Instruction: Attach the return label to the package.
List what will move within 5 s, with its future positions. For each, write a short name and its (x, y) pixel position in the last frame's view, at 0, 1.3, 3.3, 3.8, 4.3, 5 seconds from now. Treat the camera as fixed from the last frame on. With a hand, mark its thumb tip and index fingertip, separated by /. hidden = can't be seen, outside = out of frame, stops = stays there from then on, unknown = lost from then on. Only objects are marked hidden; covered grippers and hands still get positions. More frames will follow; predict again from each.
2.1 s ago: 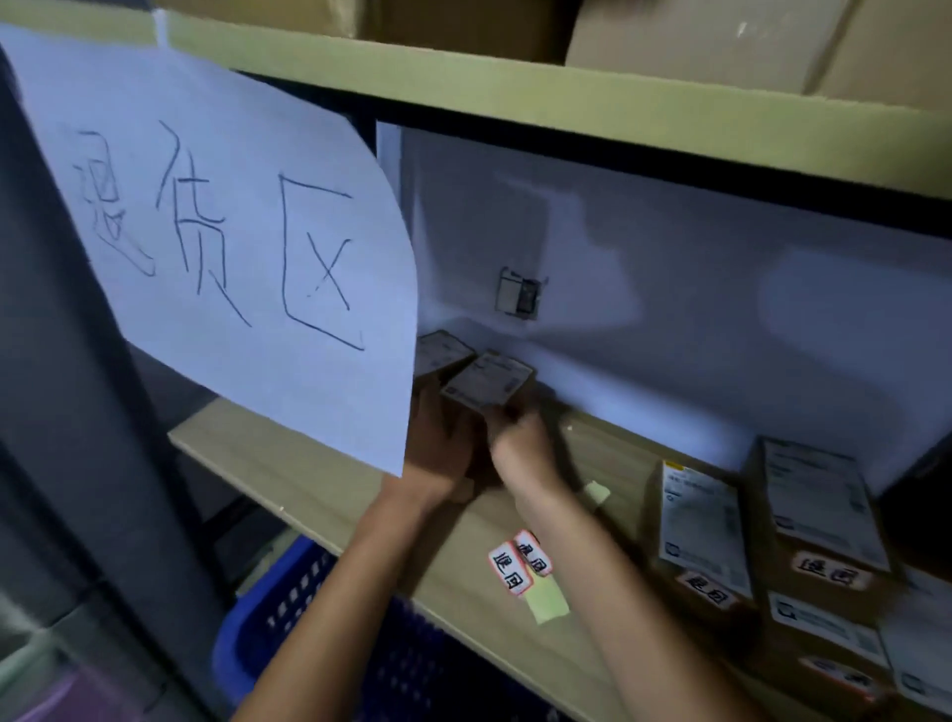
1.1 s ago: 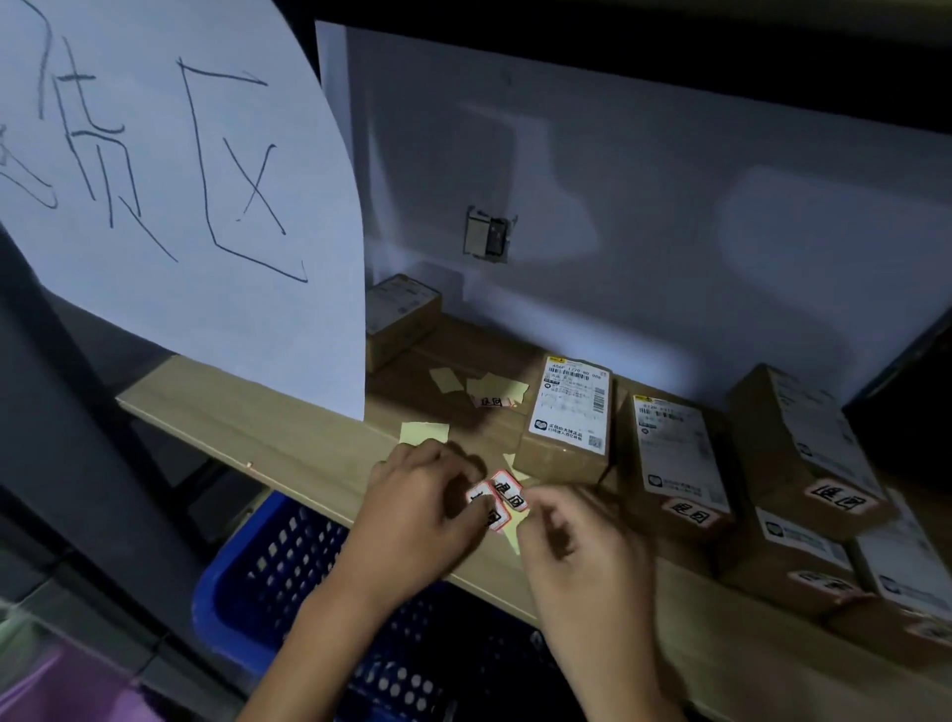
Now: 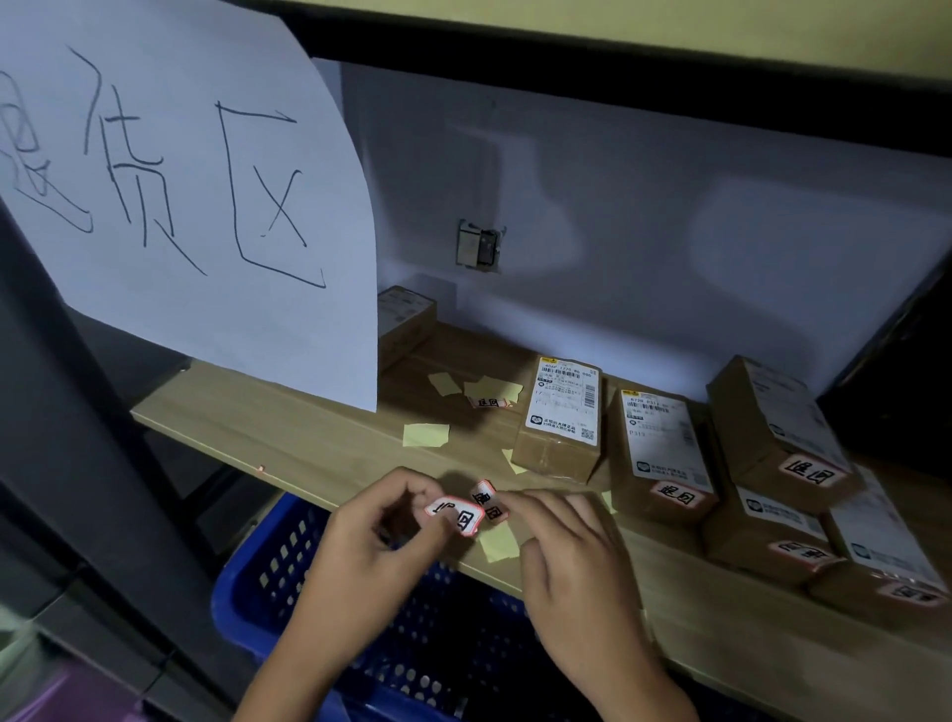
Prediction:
small cardboard box with shipping label: (561, 415) (565, 402) (698, 422) stops
small cardboard box with shipping label: (402, 322) (402, 322) (402, 322) (429, 332) (454, 341) (535, 407)
red-bordered return sticker: (455, 515) (553, 445) (725, 452) stops
red-bordered return sticker: (488, 502) (488, 502) (491, 498) (492, 493) (492, 490) (518, 519)
yellow sticker backing paper: (498, 542) (498, 542) (490, 522) (478, 513) (482, 536) (507, 564)
left hand: (446, 513)/(447, 518) (539, 448)/(535, 450) unknown
right hand: (537, 537)/(495, 490) (565, 454)/(583, 455) (473, 530)/(478, 487) (467, 519)/(479, 459) (485, 504)/(485, 451) (514, 529)/(519, 517)

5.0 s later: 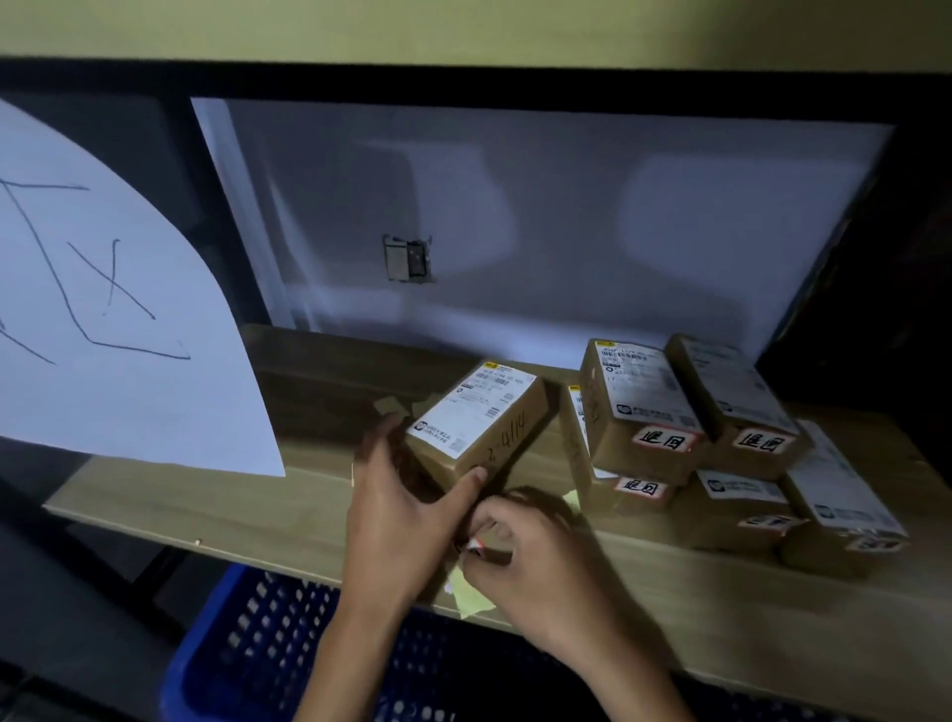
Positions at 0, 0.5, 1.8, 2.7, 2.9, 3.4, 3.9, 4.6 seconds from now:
small cardboard box with shipping label: (476, 424) (471, 430) (496, 444) (493, 432) (490, 429) (489, 417) (492, 422) (518, 628)
red-bordered return sticker: (473, 546) (471, 541) (538, 506) (491, 494) (493, 486) (494, 473) (493, 470) (522, 670)
yellow sticker backing paper: (470, 594) (467, 592) (425, 538) hidden hidden hidden hidden (416, 539)
left hand: (482, 477)/(406, 412) (478, 475)/(412, 417) (415, 525)/(425, 510) (473, 498)/(475, 490) (478, 487)/(480, 484) (483, 483)/(480, 474) (488, 483)/(469, 424) (501, 693)/(466, 623)
right hand: (472, 556)/(475, 543) (464, 549)/(468, 535) (531, 517)/(540, 497) (500, 497)/(513, 456) (503, 489)/(513, 454) (499, 476)/(515, 445) (498, 478)/(521, 429) (523, 709)/(577, 631)

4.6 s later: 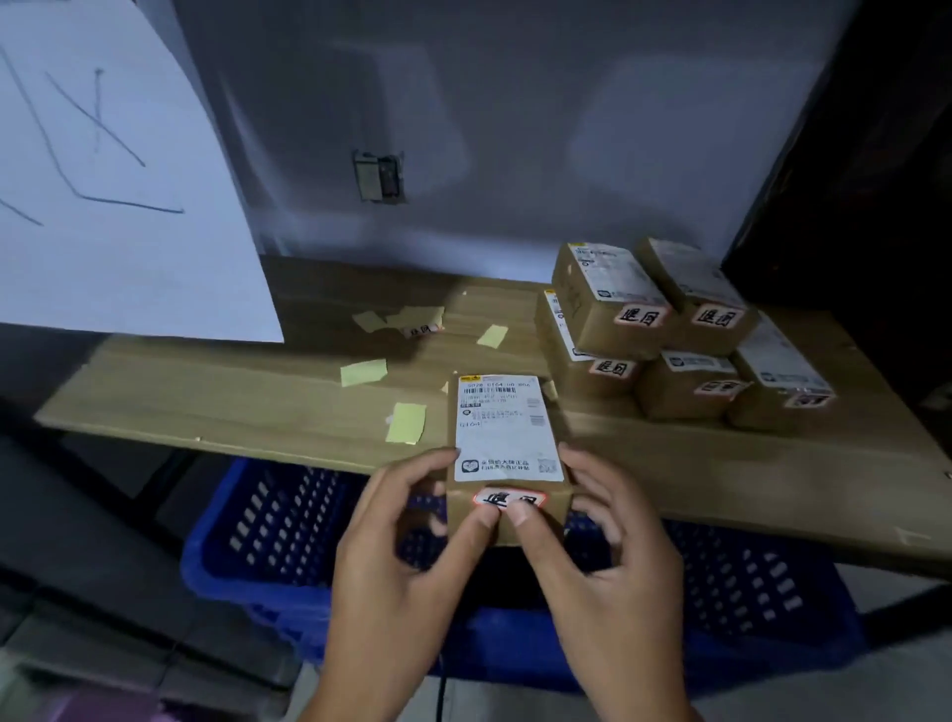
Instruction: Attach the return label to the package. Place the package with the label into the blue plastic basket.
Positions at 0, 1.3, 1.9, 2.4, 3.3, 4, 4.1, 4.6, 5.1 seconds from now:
small cardboard box with shipping label: (611, 299) (611, 299) (609, 300) (641, 445) (590, 546) hidden hidden hidden hidden
small cardboard box with shipping label: (582, 354) (582, 354) (582, 354) (582, 354) (582, 354) (589, 323) (587, 322) (601, 353) (672, 504)
red-bordered return sticker: (640, 316) (640, 316) (625, 316) (681, 507) hidden hidden hidden hidden hidden
left hand: (492, 512)/(460, 461) (574, 463)/(604, 454) (585, 307)/(618, 280) (624, 514)/(637, 451) (567, 576)/(601, 542) (574, 378)/(576, 317) (583, 379)/(582, 323) (589, 394)/(579, 347) (680, 628)/(670, 546)
right hand: (511, 520)/(556, 457) (685, 475)/(695, 428) (657, 338)/(660, 311) (748, 542)/(765, 520) (646, 566)/(643, 539) (598, 373)/(637, 313) (597, 370)/(637, 308) (627, 395)/(630, 360) (710, 623)/(780, 571)

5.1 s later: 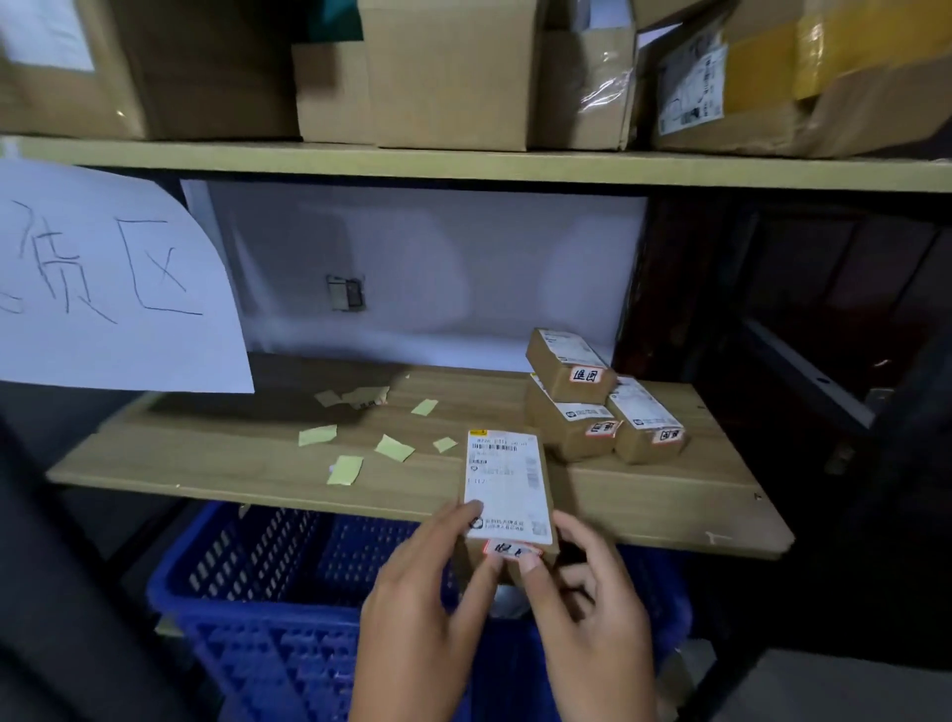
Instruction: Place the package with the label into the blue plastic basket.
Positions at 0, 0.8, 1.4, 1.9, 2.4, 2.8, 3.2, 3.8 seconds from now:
small cardboard box with shipping label: (507, 496) (487, 558) hidden hidden hidden hidden hidden hidden
small cardboard box with shipping label: (571, 365) (571, 365) (567, 363) (560, 364) (509, 502) (490, 604) (473, 551) hidden
small cardboard box with shipping label: (574, 423) (574, 423) (574, 423) (574, 423) (574, 423) (574, 423) (574, 423) (566, 403)
left hand: (498, 571)/(481, 505) (471, 582)/(465, 522) (565, 380)/(552, 341) (549, 382)/(545, 358) (508, 585)/(488, 521) (491, 669)/(473, 602) (476, 585)/(479, 526) (562, 450)/(576, 401)
right hand: (517, 565)/(544, 515) (499, 591)/(511, 517) (584, 372)/(634, 346) (571, 381)/(574, 352) (507, 572)/(542, 531) (480, 685)/(515, 641) (480, 603)/(486, 552) (578, 455)/(594, 430)

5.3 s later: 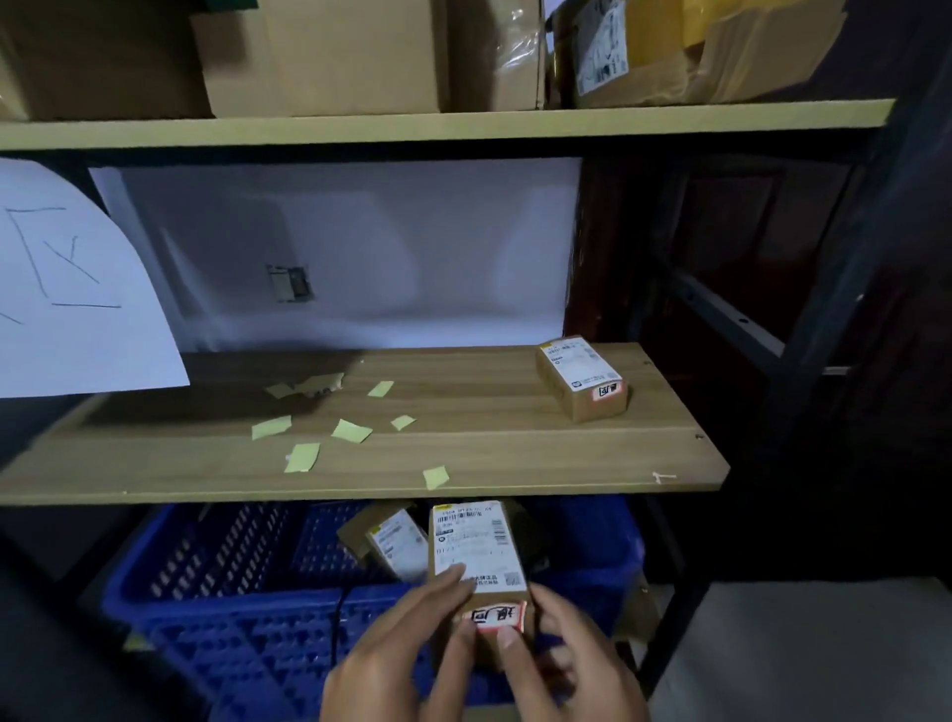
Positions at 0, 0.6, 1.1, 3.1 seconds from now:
small cardboard box with shipping label: (478, 569) (458, 520) hidden hidden
small cardboard box with shipping label: (582, 377) (582, 377) (582, 377) (469, 526)
left hand: (487, 636)/(499, 591) (441, 541)/(452, 491) (520, 467)/(513, 417) (466, 534)/(465, 497)
right hand: (492, 643)/(517, 569) (455, 524)/(476, 469) (606, 405)/(640, 368) (477, 549)/(474, 520)

